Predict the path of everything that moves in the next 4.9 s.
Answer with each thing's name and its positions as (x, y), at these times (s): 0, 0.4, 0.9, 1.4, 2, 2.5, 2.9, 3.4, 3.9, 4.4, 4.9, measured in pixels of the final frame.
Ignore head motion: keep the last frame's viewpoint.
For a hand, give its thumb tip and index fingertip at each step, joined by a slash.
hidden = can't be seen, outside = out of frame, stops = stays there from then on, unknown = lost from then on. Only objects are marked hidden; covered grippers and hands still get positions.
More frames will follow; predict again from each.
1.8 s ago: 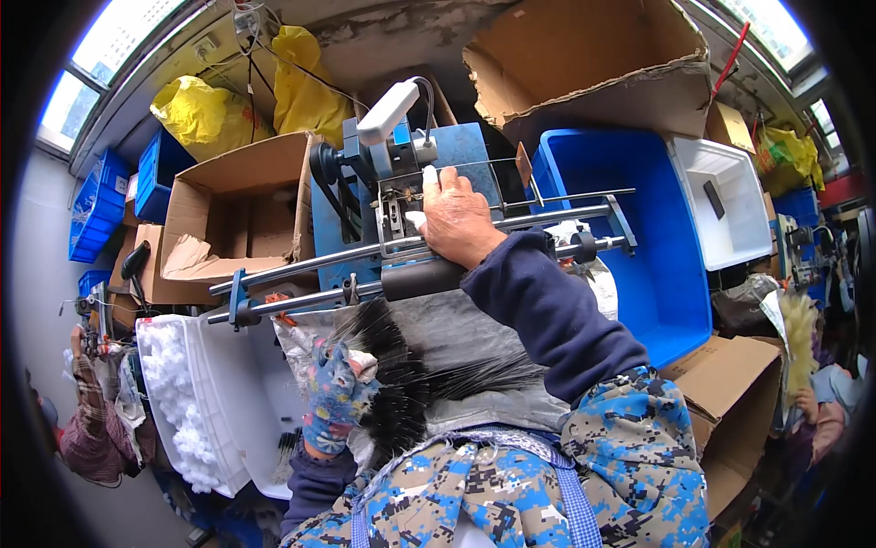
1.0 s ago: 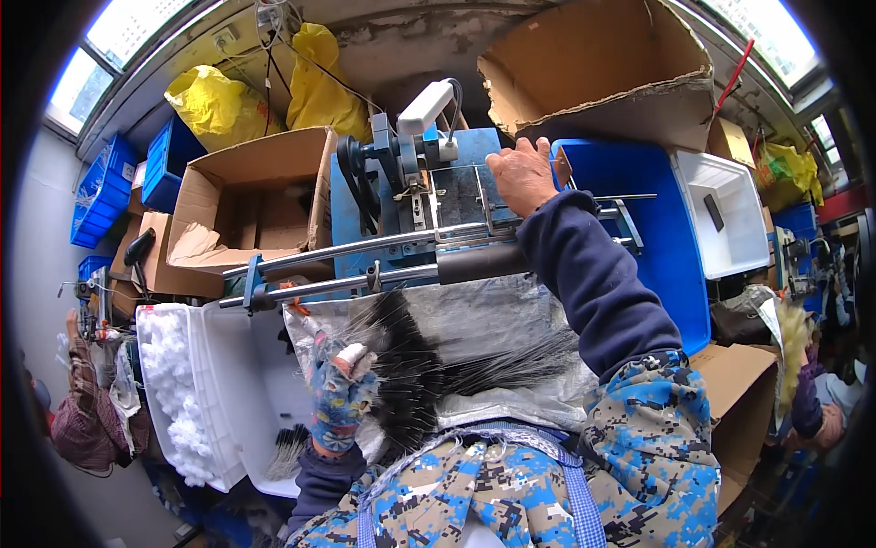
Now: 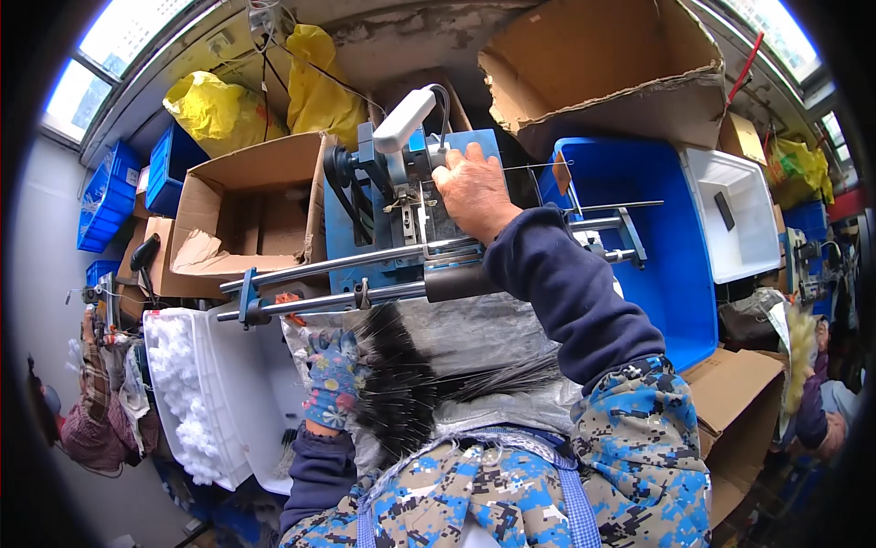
sliding carriage with dark cylindrical handle: (469, 281) (469, 281) (469, 281) (469, 281) (431, 288) (466, 281) (465, 283) (465, 283) (465, 283) (465, 283) (448, 284)
small bunch of black bristles: hidden hidden hidden (371, 330) (370, 333) (359, 341) (339, 370) (502, 196) (470, 196) (450, 196) (436, 197)
left hand: (353, 367)/(349, 336) (367, 366)/(369, 351) (379, 375)/(379, 357) (388, 375)/(390, 356) (379, 378)/(376, 361) (363, 370)/(362, 359) (320, 363)/(317, 355) (371, 368)/(364, 345) (357, 372)/(354, 356) (391, 373)/(393, 357) (392, 377)/(390, 360)
right hand: (447, 187)/(444, 184) (443, 189)/(440, 185) (445, 189)/(438, 184) (441, 186)/(435, 182) (419, 228)/(439, 182) (475, 206)/(479, 178) (524, 239)/(512, 234) (486, 224)/(466, 220) (439, 191)/(438, 186) (442, 190)/(441, 179) (435, 226)/(454, 181)

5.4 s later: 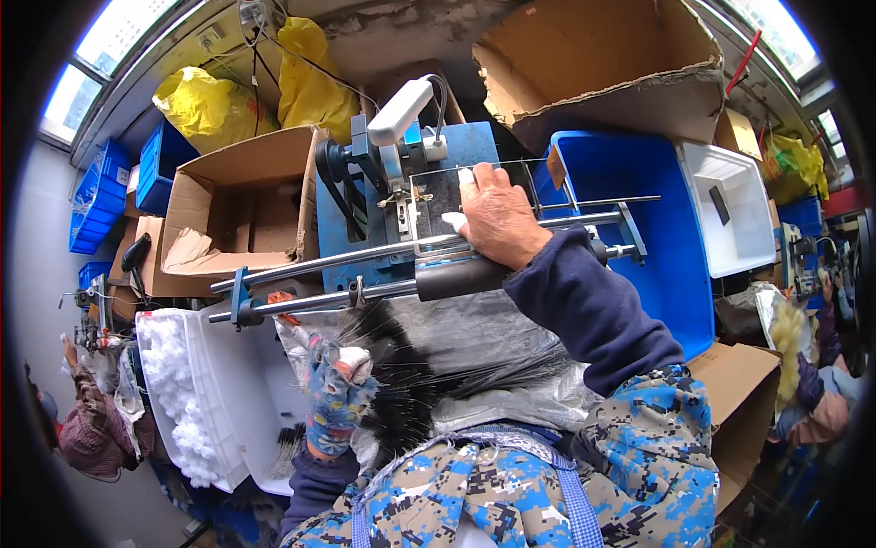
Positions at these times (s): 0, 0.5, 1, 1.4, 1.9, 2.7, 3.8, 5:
small bunch of black bristles: (361, 334) (337, 365) (467, 177) hidden hidden hidden (444, 187) hidden
small bunch of black bristles: hidden hidden hidden hidden (363, 322) (372, 322) (369, 324) (353, 344)
left hand: (368, 371)/(366, 353) (315, 358)/(313, 347) (363, 353)/(346, 333) (357, 354)/(350, 339) (376, 363)/(382, 348) (394, 369)/(389, 350) (389, 367)/(389, 350) (340, 360)/(336, 349)
right hand: (460, 218)/(471, 184) (534, 256)/(521, 248) (482, 198)/(468, 194) (448, 185)/(447, 177) (453, 185)/(449, 178) (451, 186)/(445, 182) (459, 216)/(474, 171) (530, 213)/(521, 211)

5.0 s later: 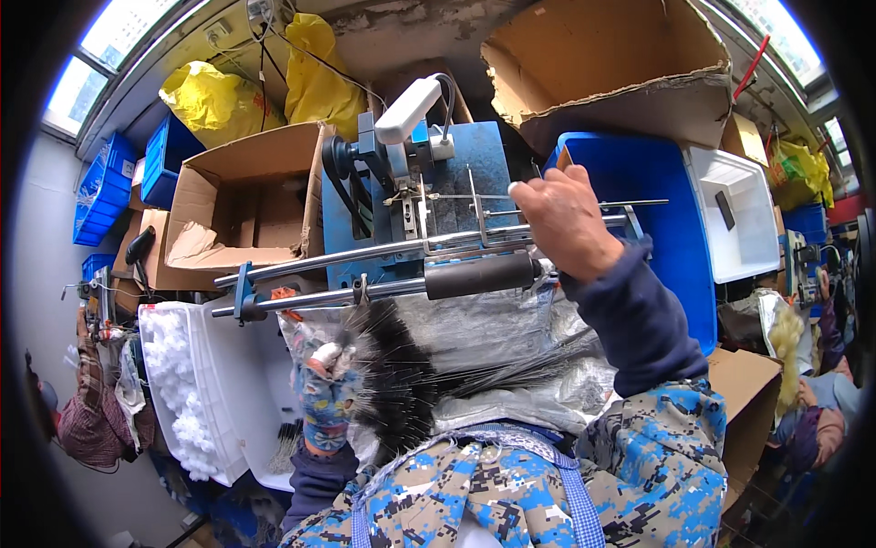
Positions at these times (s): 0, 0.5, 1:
small bunch of black bristles: (356, 342) (540, 208) hidden
left hand: (343, 357)/(340, 347) (381, 348)/(376, 340) (364, 356)/(363, 344)
right hand: (536, 214)/(528, 212) (509, 243)/(491, 236) (454, 183)/(453, 176)

